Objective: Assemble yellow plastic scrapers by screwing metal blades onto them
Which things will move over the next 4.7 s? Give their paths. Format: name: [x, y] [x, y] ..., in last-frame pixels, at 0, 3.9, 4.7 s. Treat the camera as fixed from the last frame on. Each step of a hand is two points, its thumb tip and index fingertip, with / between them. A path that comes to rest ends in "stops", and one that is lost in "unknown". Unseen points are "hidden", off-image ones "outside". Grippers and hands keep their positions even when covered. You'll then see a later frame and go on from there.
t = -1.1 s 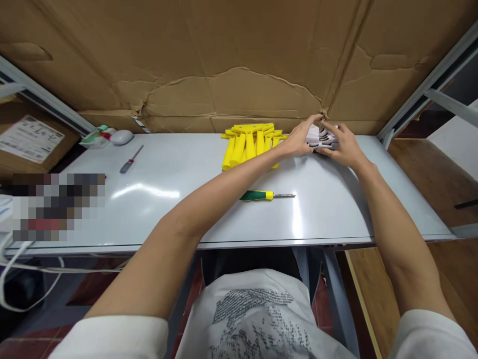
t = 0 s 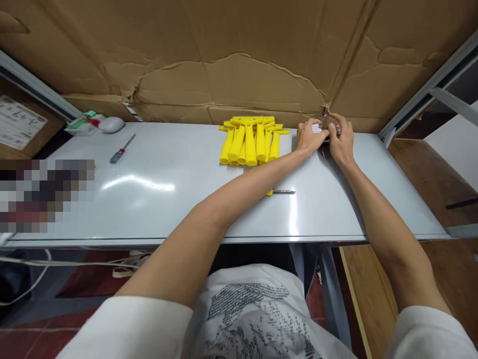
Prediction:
black box of paper-wrapped blades: [324, 132] [311, 137] [311, 137]
left hand: [323, 133]/[320, 124] [303, 99]/[302, 93] [246, 154]/[246, 133]
right hand: [329, 123]/[327, 118] [337, 121]/[337, 105] [254, 163]/[249, 144]

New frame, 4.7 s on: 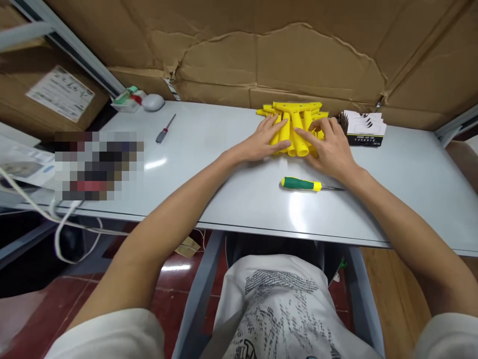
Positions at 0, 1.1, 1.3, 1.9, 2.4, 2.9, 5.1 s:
green and yellow screwdriver: [315, 185] [319, 171] [409, 116] [340, 147] [341, 147] [340, 147] hidden
yellow plastic scraper body: hidden [279, 97] [303, 146] [295, 180] [295, 179] [294, 178] [301, 173]
thin metal scraper blade: hidden [299, 42] [332, 149] [316, 190] [316, 188] [316, 186] hidden
left hand: [294, 142]/[286, 119] [292, 96]/[289, 113] [301, 153]/[302, 143] [296, 181]/[298, 170] [295, 181]/[297, 169] [294, 182]/[297, 169] [281, 171]/[301, 167]
right hand: [297, 152]/[292, 131] [304, 176]/[302, 167] [406, 100]/[452, 68] [328, 141]/[352, 118] [330, 141]/[353, 121] [330, 140]/[353, 123] unknown

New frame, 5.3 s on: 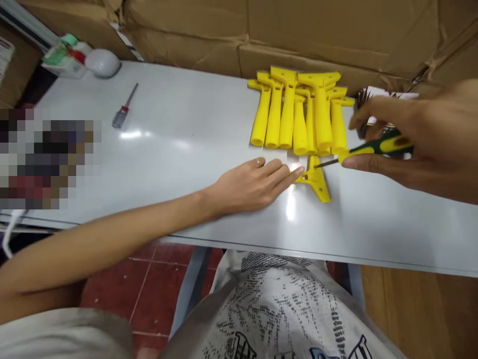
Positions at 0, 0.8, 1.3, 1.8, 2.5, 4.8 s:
green and yellow screwdriver: [357, 152] [357, 140] [356, 134] [352, 144] [371, 182] [362, 169]
yellow plastic scraper body: [300, 177] [298, 170] [302, 174] [302, 172] [301, 172] [302, 167]
left hand: [274, 180]/[299, 172] [284, 175]/[295, 168] [286, 174]/[299, 170] [285, 176]/[299, 170] [285, 177]/[299, 171] [284, 172]/[299, 166]

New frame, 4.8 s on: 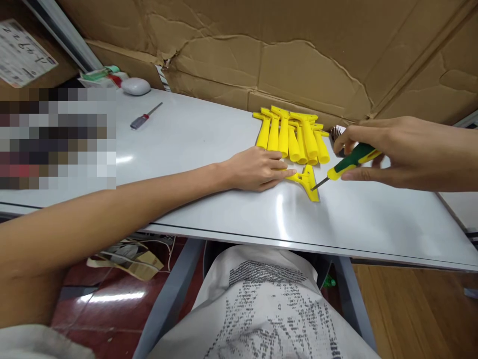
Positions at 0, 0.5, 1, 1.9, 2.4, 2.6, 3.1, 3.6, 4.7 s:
green and yellow screwdriver: [341, 168] [341, 165] [334, 190] [346, 171] [349, 168] [355, 164] [338, 149] [366, 146] [348, 183]
yellow plastic scraper body: [294, 177] [295, 177] [295, 177] [295, 177] [296, 177] [295, 177] [292, 175] [287, 173] [289, 164]
small metal screw: hidden hidden hidden hidden hidden hidden [292, 166] [263, 142] hidden
left hand: [281, 179]/[293, 175] [282, 178]/[293, 174] [283, 178]/[292, 173] [280, 177]/[293, 174] [283, 177]/[293, 174] [282, 177]/[294, 173] [295, 167]/[285, 166] [258, 140]/[257, 143] [272, 165]/[282, 159]
right hand: [344, 164]/[341, 156] [349, 163]/[338, 158] [325, 201]/[313, 155] [337, 154]/[337, 161] [355, 163]/[341, 170] [363, 159]/[350, 162] [348, 150]/[352, 137] [375, 141]/[384, 140] [340, 153]/[340, 164]

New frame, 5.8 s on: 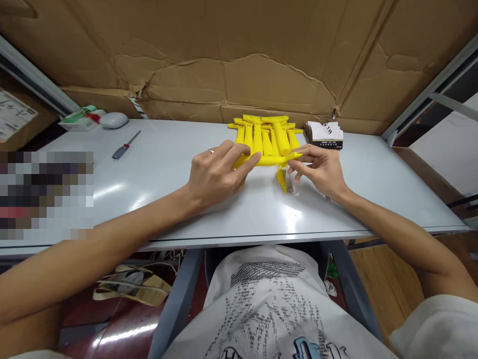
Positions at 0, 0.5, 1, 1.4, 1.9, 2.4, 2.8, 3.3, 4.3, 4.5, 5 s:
yellow plastic scraper body: [270, 161] [274, 162] [260, 174] [251, 182] [220, 185] stops
yellow plastic clamp plate: [282, 178] [282, 178] [282, 178] [282, 178] [281, 180] [288, 168] [288, 171] [286, 175] [294, 163] [293, 150] [284, 150]
thin metal scraper blade: [290, 182] [290, 182] [290, 182] [290, 182] [280, 182] hidden hidden hidden hidden [286, 169] [283, 169]
small metal screw: hidden hidden [292, 131] [256, 144] [223, 155] stops
left hand: [242, 163]/[259, 159] [254, 172]/[264, 165] unknown
right hand: [286, 164]/[292, 159] [296, 150]/[300, 146] [292, 135]/[292, 135] [226, 148]/[218, 151] [260, 152]/[271, 157] [297, 170]/[288, 164] [286, 169]/[286, 166] [281, 173]/[284, 167] [292, 162]/[301, 163] [287, 155]/[301, 156] [290, 166]/[295, 160]

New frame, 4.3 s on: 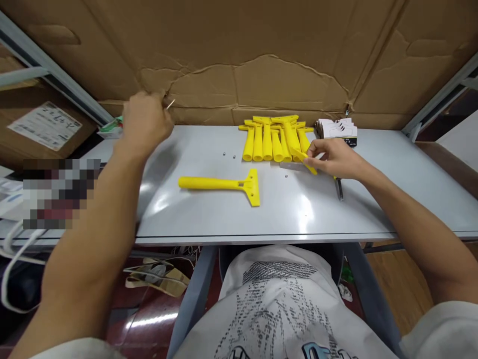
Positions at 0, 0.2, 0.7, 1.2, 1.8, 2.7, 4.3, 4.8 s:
yellow plastic clamp plate: [305, 162] [303, 148] [293, 149] [290, 154] [299, 152] [296, 157] [201, 144] [209, 144]
right hand: [302, 161]/[311, 162] [297, 154]/[311, 154] [299, 165]/[305, 159] [293, 158]/[298, 159] [297, 152]/[302, 148] [298, 154]/[299, 154] unknown

